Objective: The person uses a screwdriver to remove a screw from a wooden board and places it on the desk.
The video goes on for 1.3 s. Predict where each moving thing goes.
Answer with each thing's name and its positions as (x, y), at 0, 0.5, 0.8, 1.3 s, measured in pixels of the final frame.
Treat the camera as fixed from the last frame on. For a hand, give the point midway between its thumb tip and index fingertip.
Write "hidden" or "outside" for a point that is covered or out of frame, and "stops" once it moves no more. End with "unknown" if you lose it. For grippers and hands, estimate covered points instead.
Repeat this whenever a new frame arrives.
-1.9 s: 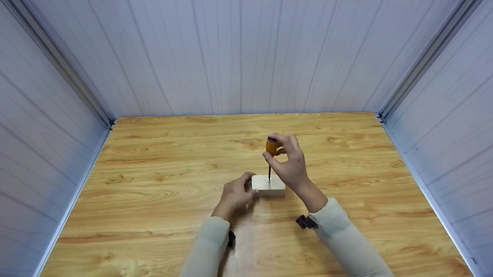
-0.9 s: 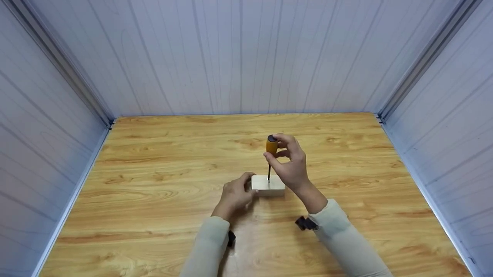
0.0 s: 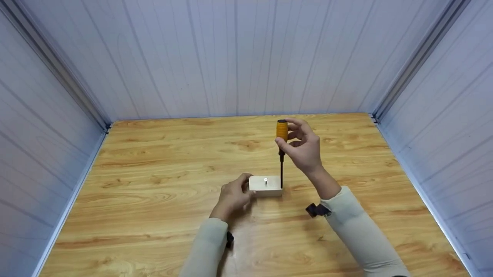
orange-handled screwdriver: (282, 152) (300, 145) (311, 142) (313, 152)
right hand: (279, 129) (295, 119) (305, 117) (307, 130)

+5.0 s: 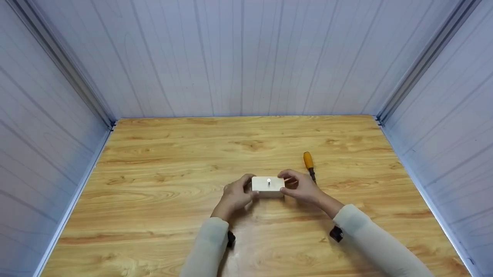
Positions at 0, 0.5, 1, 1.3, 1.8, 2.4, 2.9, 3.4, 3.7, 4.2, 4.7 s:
left hand: (255, 182) (259, 176) (265, 178) stops

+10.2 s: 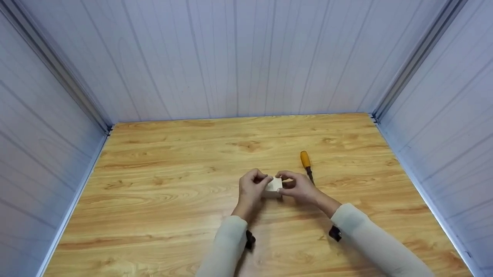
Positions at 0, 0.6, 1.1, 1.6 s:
small silver screw: (269, 178) (267, 174) (246, 169) (228, 171)
left hand: (268, 178) (266, 171) (244, 166) (226, 169)

